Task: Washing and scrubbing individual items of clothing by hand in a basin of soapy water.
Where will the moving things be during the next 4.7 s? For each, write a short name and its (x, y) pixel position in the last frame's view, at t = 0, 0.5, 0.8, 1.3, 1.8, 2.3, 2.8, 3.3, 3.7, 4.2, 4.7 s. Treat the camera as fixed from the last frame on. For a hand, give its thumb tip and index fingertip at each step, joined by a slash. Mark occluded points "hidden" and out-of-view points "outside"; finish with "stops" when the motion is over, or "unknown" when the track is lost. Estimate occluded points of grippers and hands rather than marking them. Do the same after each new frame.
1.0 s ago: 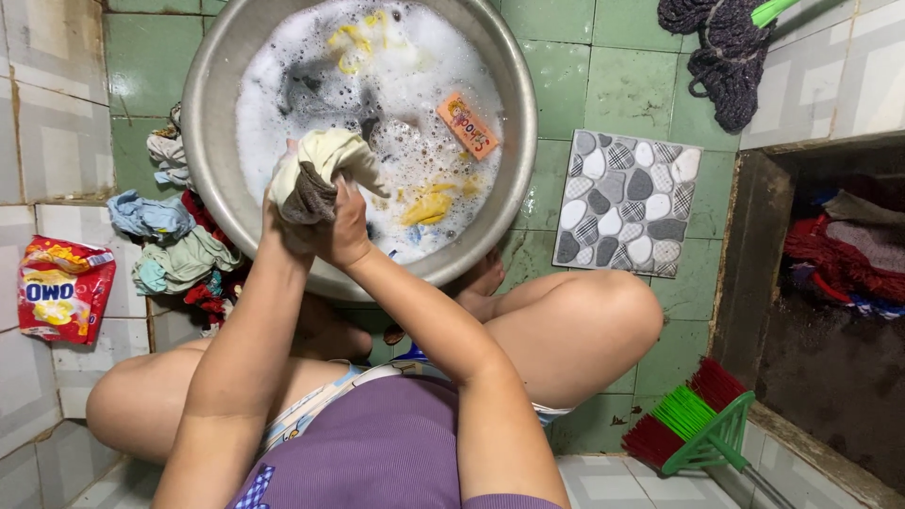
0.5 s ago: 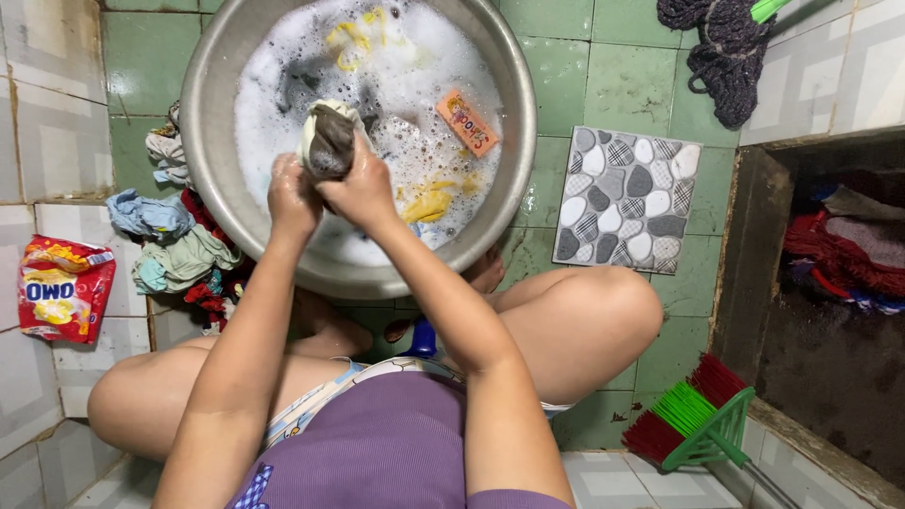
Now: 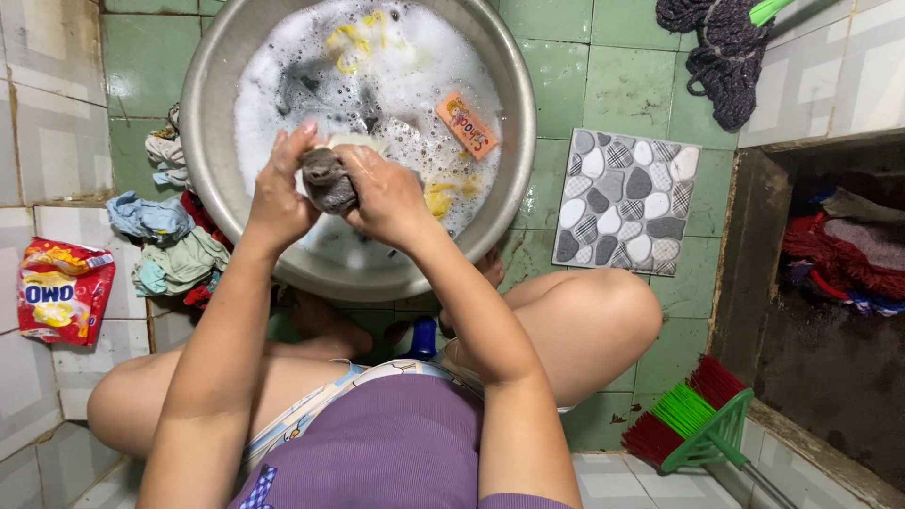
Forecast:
cream and brown garment: (328, 178) (284, 204) (371, 166) (326, 196) (324, 217) (338, 185) (323, 158) (310, 192) (307, 156) (318, 162) (363, 105)
left hand: (333, 187)/(313, 133) (244, 164)/(269, 141) (291, 210)/(263, 150) (328, 195)/(327, 157) (340, 218)/(350, 210) (327, 165)/(330, 161) (332, 204)/(332, 170) (330, 215)/(316, 200) (291, 132)/(287, 129) (300, 133)/(295, 138) (273, 129)/(247, 108)
right hand: (344, 204)/(338, 150) (325, 221)/(330, 152) (369, 153)/(376, 112) (328, 209)/(339, 137) (335, 198)/(279, 218) (334, 213)/(345, 203) (318, 211)/(292, 162) (314, 167)/(290, 148) (320, 167)/(320, 135) (316, 178)/(325, 143) (351, 143)/(373, 107)

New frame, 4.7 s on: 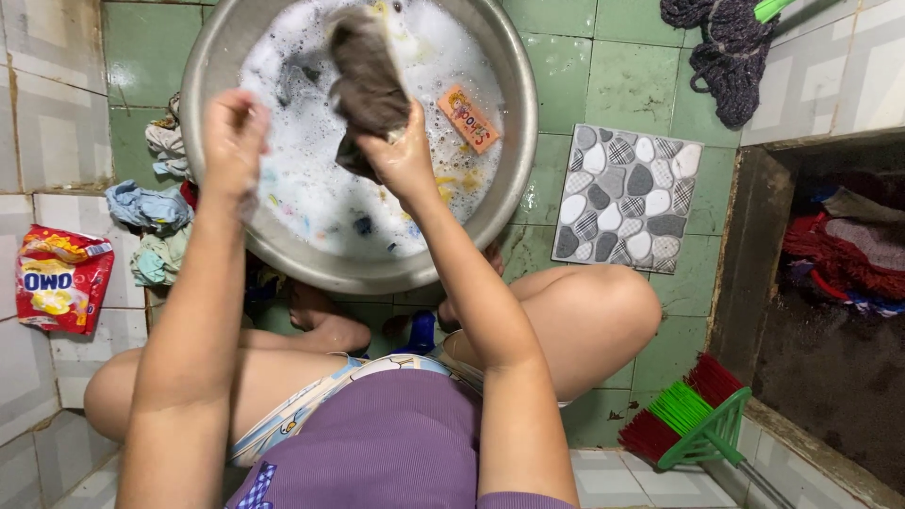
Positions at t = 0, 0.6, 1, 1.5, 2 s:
cream and brown garment: (368, 92) (289, 146) (284, 124) (264, 164) (137, 188)
left hand: (276, 115)/(249, 93) (285, 166)/(290, 155) (221, 182)/(224, 174) (229, 164)/(222, 157) (76, 194)/(43, 207)
right hand: (355, 130)/(378, 94) (314, 163)/(311, 142) (323, 126)/(323, 153) (272, 149)/(298, 163) (378, 188)/(378, 163)

